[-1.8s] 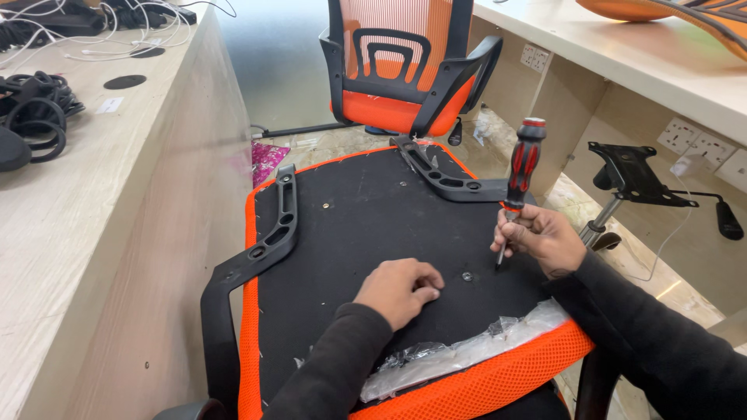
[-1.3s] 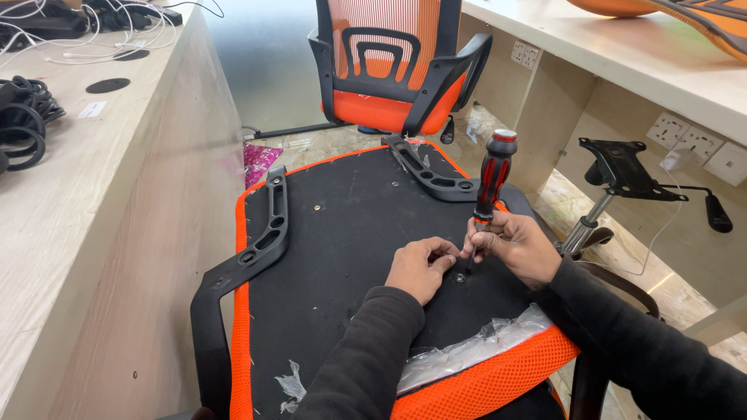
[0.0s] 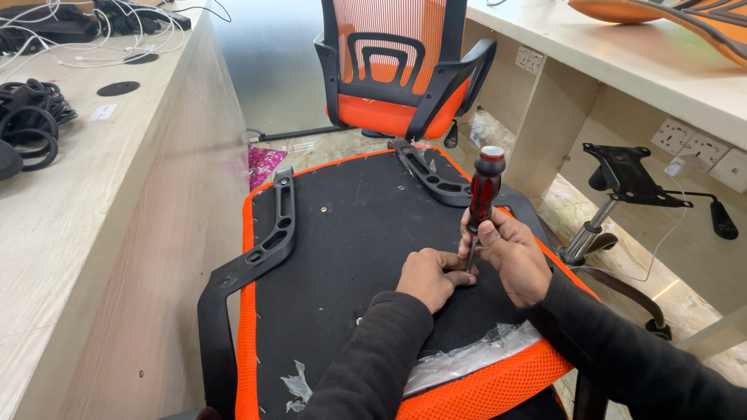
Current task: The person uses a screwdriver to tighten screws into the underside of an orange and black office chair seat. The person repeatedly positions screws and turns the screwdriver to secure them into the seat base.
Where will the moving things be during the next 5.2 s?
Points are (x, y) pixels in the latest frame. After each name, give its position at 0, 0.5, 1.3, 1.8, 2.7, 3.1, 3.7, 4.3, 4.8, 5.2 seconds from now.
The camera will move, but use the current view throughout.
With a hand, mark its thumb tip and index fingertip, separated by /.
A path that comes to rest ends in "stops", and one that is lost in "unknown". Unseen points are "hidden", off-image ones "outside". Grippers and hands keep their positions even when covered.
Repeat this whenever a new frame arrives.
right hand: (484, 220)/(465, 223) (485, 223)/(467, 218) (484, 222)/(461, 221) (465, 250)/(467, 227) (472, 249)/(466, 246) (475, 246)/(469, 239) (478, 243)/(471, 240) (478, 244)/(469, 244) (475, 247)/(468, 243) (474, 250)/(472, 241)

